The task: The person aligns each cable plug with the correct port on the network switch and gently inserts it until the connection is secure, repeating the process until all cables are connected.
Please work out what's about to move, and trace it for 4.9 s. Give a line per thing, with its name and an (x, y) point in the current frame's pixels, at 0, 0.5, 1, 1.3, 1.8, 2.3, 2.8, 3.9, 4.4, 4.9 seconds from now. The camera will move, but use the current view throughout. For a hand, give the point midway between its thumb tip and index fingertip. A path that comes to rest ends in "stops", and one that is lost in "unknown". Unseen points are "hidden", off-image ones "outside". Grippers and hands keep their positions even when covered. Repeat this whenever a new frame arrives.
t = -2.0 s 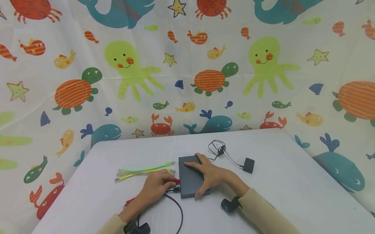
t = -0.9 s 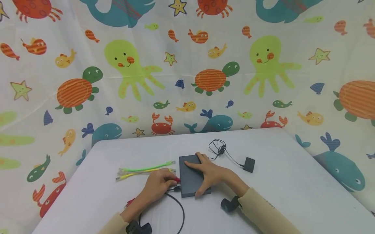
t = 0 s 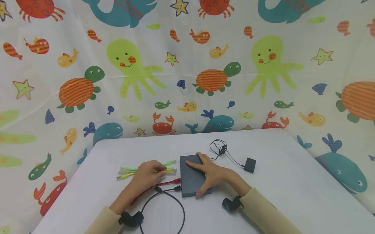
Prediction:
grey ethernet cable: (130, 172) (130, 171) (132, 169) (131, 170) (138, 166) (140, 166) (138, 167) stops
left hand: (163, 173) (164, 177) (166, 174) (169, 175) (171, 176) stops

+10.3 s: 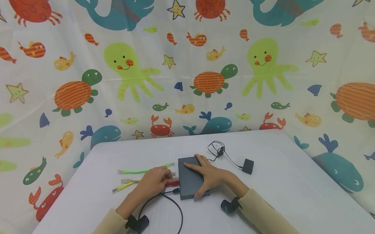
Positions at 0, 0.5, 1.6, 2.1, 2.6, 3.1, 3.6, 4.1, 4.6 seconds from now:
grey ethernet cable: (133, 181) (133, 181) (133, 182) (132, 182) (132, 182) (132, 182) (131, 184) (129, 181) (130, 174)
left hand: (167, 181) (167, 182) (168, 181) (168, 181) (168, 182) (168, 182) (167, 181) (166, 179) (164, 173)

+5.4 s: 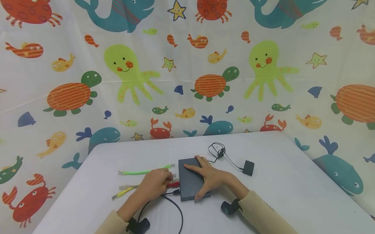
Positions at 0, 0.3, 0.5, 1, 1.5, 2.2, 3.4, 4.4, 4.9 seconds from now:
grey ethernet cable: (129, 187) (124, 190) stops
left hand: (167, 182) (163, 187) (160, 189) (160, 190) (162, 188) stops

